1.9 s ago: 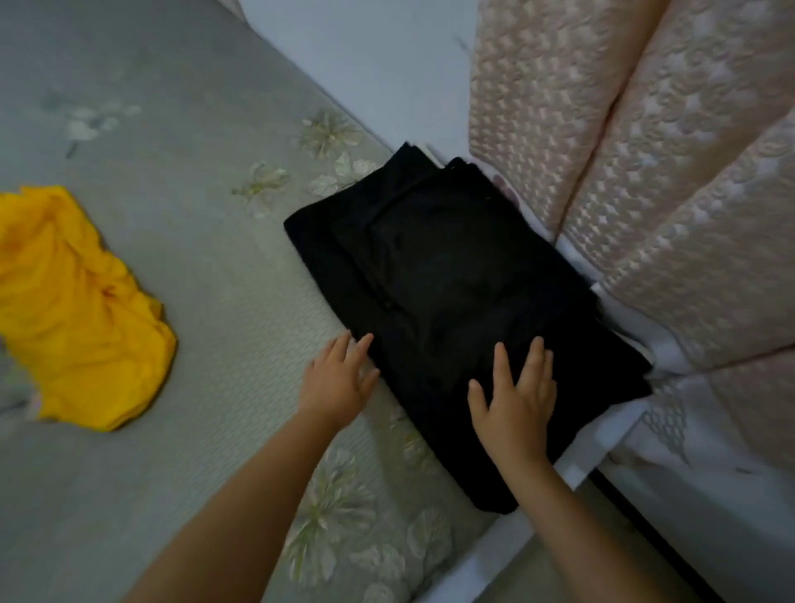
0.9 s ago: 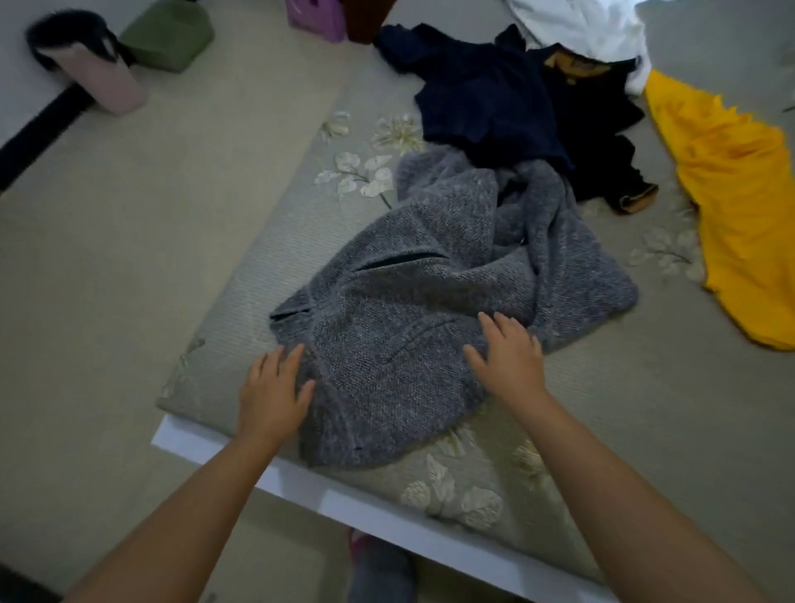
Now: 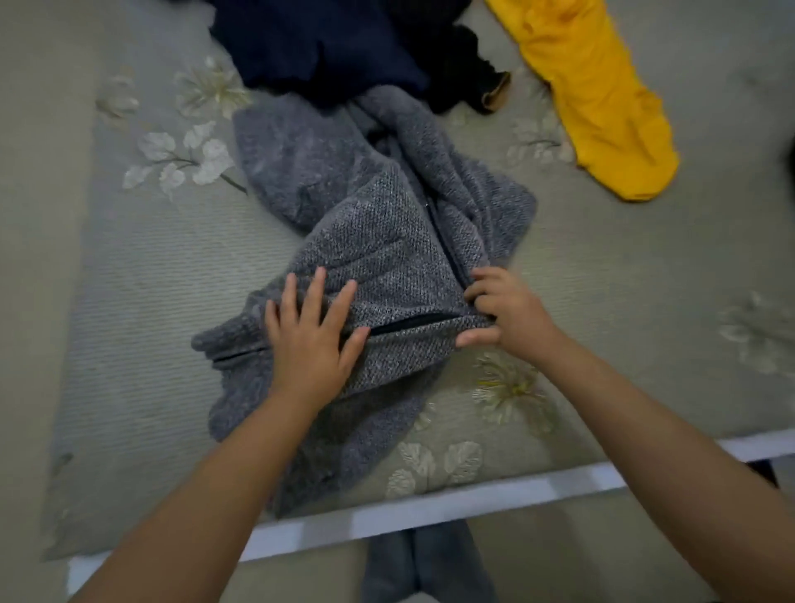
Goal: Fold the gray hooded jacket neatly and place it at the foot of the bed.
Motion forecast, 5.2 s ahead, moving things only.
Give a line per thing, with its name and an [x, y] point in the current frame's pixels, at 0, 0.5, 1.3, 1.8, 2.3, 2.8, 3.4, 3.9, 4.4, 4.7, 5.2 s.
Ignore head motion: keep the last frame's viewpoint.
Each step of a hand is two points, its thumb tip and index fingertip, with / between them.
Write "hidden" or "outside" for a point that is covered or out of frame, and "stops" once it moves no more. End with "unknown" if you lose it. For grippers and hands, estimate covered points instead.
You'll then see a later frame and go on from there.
gray hooded jacket: [366, 286] [471, 360] [514, 366] [496, 343] [484, 362] [500, 377] [465, 355] [460, 332] [514, 307] [643, 237] hidden
left hand: [368, 314]/[349, 288] [466, 414]/[450, 351] [449, 317]/[406, 323] [447, 265]/[409, 252] [389, 299]/[345, 274] [284, 196]/[280, 186] [389, 256]/[364, 227] [430, 226]/[413, 188] [423, 164]/[435, 109] unknown
right hand: [440, 336]/[481, 332] [563, 424]/[543, 405] [710, 375]/[710, 388] [536, 282]/[552, 240] [552, 317]/[583, 285] [538, 288]/[561, 272] [531, 264]/[549, 244] [523, 284]/[530, 251] [597, 211]/[585, 163] outside unknown

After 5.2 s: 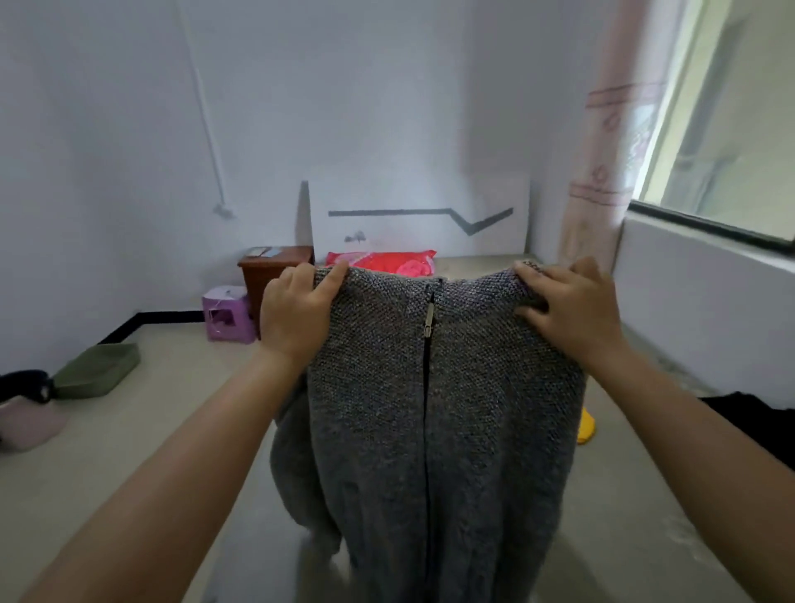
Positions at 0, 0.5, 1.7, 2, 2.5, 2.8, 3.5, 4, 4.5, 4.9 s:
gray hooded jacket: [435, 435] [395, 461] [358, 531] [362, 521] [359, 469] [358, 455] [381, 453] [381, 453] [417, 445] [449, 430]
left hand: [314, 291]/[329, 264] [208, 269]/[205, 238] [341, 457]/[323, 456] [341, 450]/[331, 444] [340, 365]/[329, 349] [364, 432]/[354, 448] [390, 446]/[378, 453] [388, 456]/[381, 441] [471, 473]/[460, 455] [520, 457]/[504, 443]
right hand: [516, 310]/[522, 267] [508, 300]/[545, 230] [383, 456]/[389, 447] [375, 449]/[375, 438] [384, 372]/[384, 360] [423, 438]/[445, 428] [464, 431]/[483, 425] [484, 500]/[505, 489] [554, 512]/[555, 509] [626, 460]/[633, 451]

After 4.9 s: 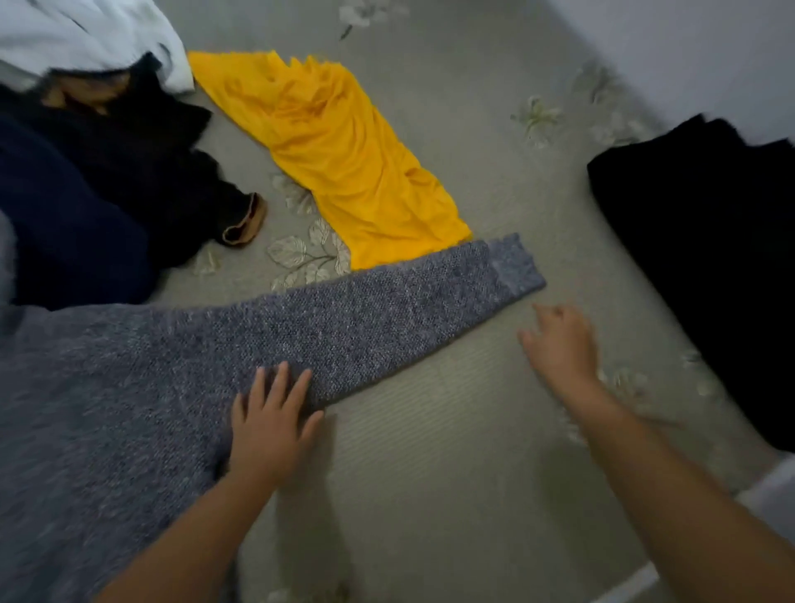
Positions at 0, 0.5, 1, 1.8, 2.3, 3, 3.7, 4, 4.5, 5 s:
gray hooded jacket: [118, 423] [130, 430] outside outside outside outside outside outside outside outside
left hand: [322, 405]/[300, 356] [331, 419]/[305, 365] [21, 534]/[7, 482] outside outside outside outside outside outside outside
right hand: [526, 327]/[538, 300] [451, 300]/[487, 275] [185, 331]/[183, 256] outside outside outside outside outside outside [46, 533]/[70, 494]

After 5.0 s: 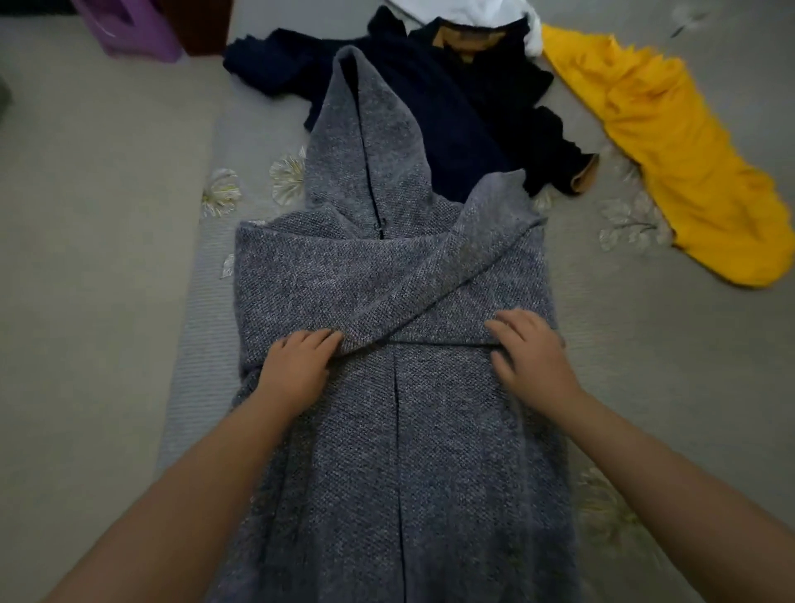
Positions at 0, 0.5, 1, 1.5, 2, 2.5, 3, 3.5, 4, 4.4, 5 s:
gray hooded jacket: [397, 367] [397, 349] [396, 346] [394, 326] [393, 342] [393, 342] [383, 289] [389, 289] [375, 288] [385, 389] [390, 426]
left hand: [331, 361]/[342, 321] [320, 286]/[303, 281] [323, 260]/[307, 236] [278, 244]/[258, 218] [319, 300]/[300, 286] [302, 289]/[295, 263] [315, 228]/[294, 205] [316, 228]/[303, 236] [306, 214]/[279, 209] [359, 352]/[353, 311] [329, 404]/[342, 387]
right hand: [493, 353]/[492, 335] [500, 261]/[493, 253] [516, 332]/[514, 324] [461, 242]/[483, 243] [484, 260]/[506, 236] [479, 274]/[506, 256] [385, 112]/[396, 100] [358, 99]/[382, 89] [366, 196]/[370, 168] [394, 373]/[390, 351] [415, 397]/[412, 390]

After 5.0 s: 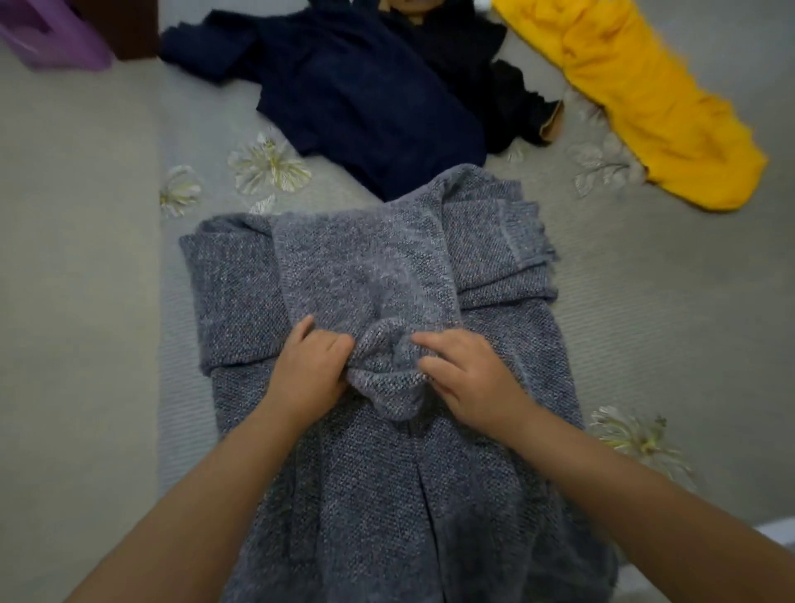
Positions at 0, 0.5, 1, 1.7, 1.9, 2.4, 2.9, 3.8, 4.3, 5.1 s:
gray hooded jacket: [397, 398] [399, 386] [396, 368] [401, 406] [402, 408] [412, 445] [410, 429] [415, 440] [415, 443] [414, 464]
left hand: [331, 388]/[341, 366] [344, 399]/[343, 327] [337, 349]/[347, 336] [347, 529]/[323, 515] outside/[250, 601] outside/[242, 602] outside outside outside outside
right hand: [420, 360]/[416, 355] [416, 355]/[406, 332] [431, 327]/[435, 323] [513, 481]/[514, 447] [567, 573]/[593, 515] [618, 552]/[627, 498] outside/[544, 595] [499, 588]/[546, 577] [494, 571]/[549, 584] outside/[582, 572]

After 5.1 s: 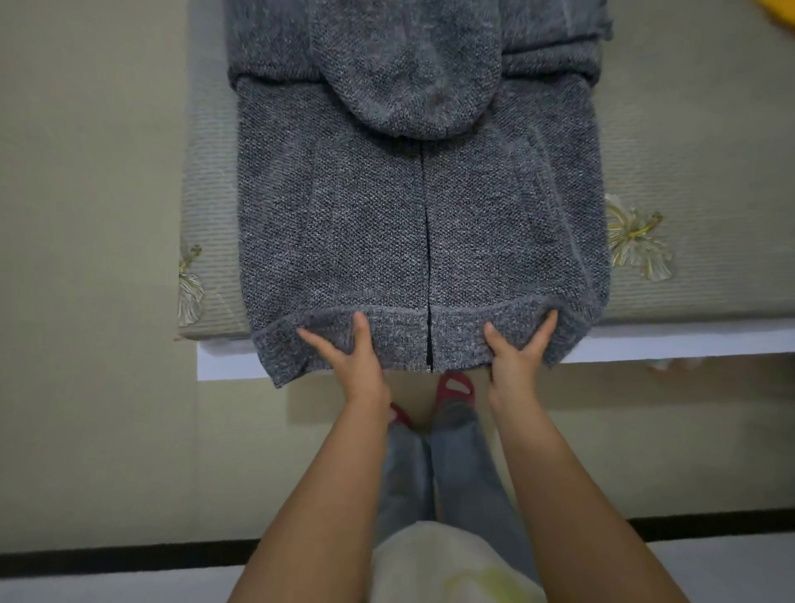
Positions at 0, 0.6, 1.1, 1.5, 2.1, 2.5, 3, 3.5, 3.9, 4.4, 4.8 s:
gray hooded jacket: [422, 174] [422, 133] outside outside [409, 6] [409, 6] [410, 8] [418, 3] outside hidden outside
left hand: [359, 313]/[299, 327] [325, 292]/[233, 269] outside outside outside outside outside outside outside unknown
right hand: [481, 327]/[546, 310] [545, 260]/[622, 232] outside outside outside outside outside outside outside unknown

